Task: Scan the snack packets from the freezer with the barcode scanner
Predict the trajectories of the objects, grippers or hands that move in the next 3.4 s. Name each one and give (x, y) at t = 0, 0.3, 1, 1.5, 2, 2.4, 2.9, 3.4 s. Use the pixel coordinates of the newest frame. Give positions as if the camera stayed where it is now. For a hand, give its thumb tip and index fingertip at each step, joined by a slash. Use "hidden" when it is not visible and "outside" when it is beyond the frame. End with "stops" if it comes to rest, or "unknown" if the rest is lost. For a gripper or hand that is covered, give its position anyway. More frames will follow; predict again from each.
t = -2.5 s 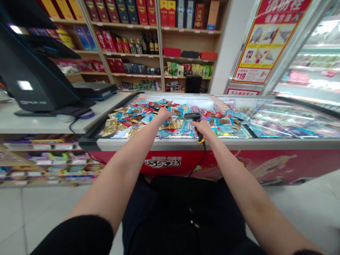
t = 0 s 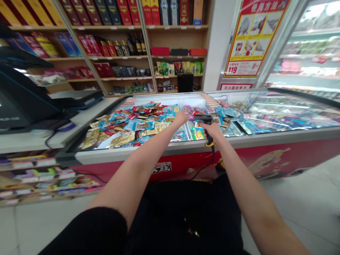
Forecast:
black handheld barcode scanner: (205, 120) (186, 121) (172, 124) (176, 122) (179, 122) (181, 122) (186, 122) (205, 118)
small blue and brown snack packet: hidden hidden (146, 124) (161, 117) (165, 119) (166, 118) (171, 118) (190, 114)
left hand: (188, 117)/(189, 115) (166, 121)/(166, 116) (148, 130)/(145, 123) (164, 122)/(160, 119) (168, 121)/(165, 119) (169, 120)/(165, 118) (174, 121)/(170, 119) (193, 116)/(192, 113)
right hand: (200, 126)/(203, 128) (182, 127)/(185, 129) (169, 131)/(171, 133) (174, 130)/(176, 131) (177, 130)/(179, 132) (176, 130)/(181, 131) (181, 130)/(185, 131) (200, 124)/(204, 126)

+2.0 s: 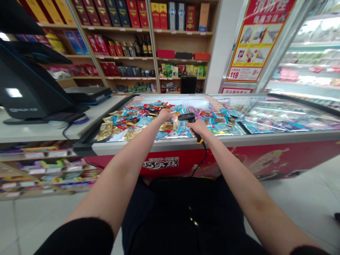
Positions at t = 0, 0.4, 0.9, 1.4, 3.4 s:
black handheld barcode scanner: (189, 118) (191, 118) (195, 119) (213, 117) (182, 118)
small blue and brown snack packet: (175, 116) (176, 116) (180, 115) (198, 113) hidden
left hand: (177, 118)/(174, 116) (178, 118)/(175, 115) (183, 118)/(179, 117) (200, 115)/(200, 112) unknown
right hand: (187, 126)/(190, 128) (186, 126)/(191, 127) (190, 126)/(195, 127) (208, 122)/(212, 124) (178, 126)/(181, 127)

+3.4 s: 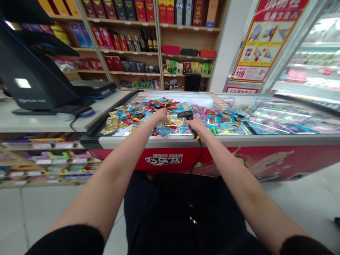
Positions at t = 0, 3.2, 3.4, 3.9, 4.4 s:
black handheld barcode scanner: (188, 115) (232, 109) (220, 108) (195, 109) (194, 108)
gold snack packet: hidden (219, 110) (211, 111) hidden hidden
large gold snack packet: (174, 123) (174, 123) (174, 123) (177, 119) (177, 113)
right hand: (184, 123)/(187, 124) (224, 113)/(228, 113) (214, 112)/(217, 112) (191, 113)/(194, 114) (190, 114)/(194, 112)

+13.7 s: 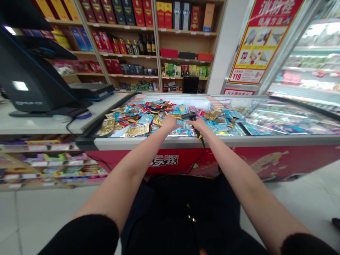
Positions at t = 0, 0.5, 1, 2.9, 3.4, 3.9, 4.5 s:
black handheld barcode scanner: (191, 118) (192, 117) (190, 115) (192, 115) (209, 115) (236, 111) (228, 113)
light blue snack packet: (178, 119) (178, 111) (174, 111) (176, 111) (197, 111) (222, 112) (220, 114)
left hand: (187, 127)/(177, 121) (176, 118)/(173, 115) (174, 112)/(169, 110) (174, 113)/(171, 111) (194, 112)/(189, 110) (216, 112)/(215, 107) (206, 114)/(206, 111)
right hand: (187, 123)/(191, 124) (189, 123)/(192, 123) (186, 122)/(190, 122) (189, 122)/(192, 122) (204, 120)/(208, 121) (229, 115)/(233, 117) (221, 117)/(224, 118)

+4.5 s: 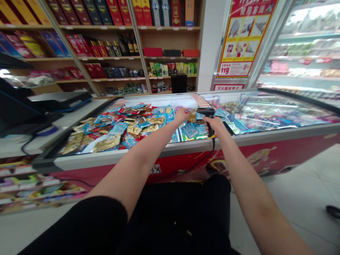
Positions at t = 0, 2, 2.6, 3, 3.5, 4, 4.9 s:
black handheld barcode scanner: (208, 114) (163, 118) (162, 118) (166, 118) (190, 114) (219, 111) (198, 114)
blue snack packet with clear window: hidden (151, 119) (151, 118) (154, 117) (177, 114) (203, 113) hidden
left hand: (188, 116)/(189, 113) (151, 124)/(149, 119) (148, 123)/(148, 117) (151, 122)/(151, 116) (177, 117)/(174, 113) (201, 109)/(199, 108) (168, 120)/(165, 119)
right hand: (201, 119)/(205, 120) (162, 126)/(163, 126) (160, 126)/(163, 126) (163, 126)/(166, 125) (186, 121)/(189, 122) (212, 116)/(216, 117) (194, 119)/(196, 121)

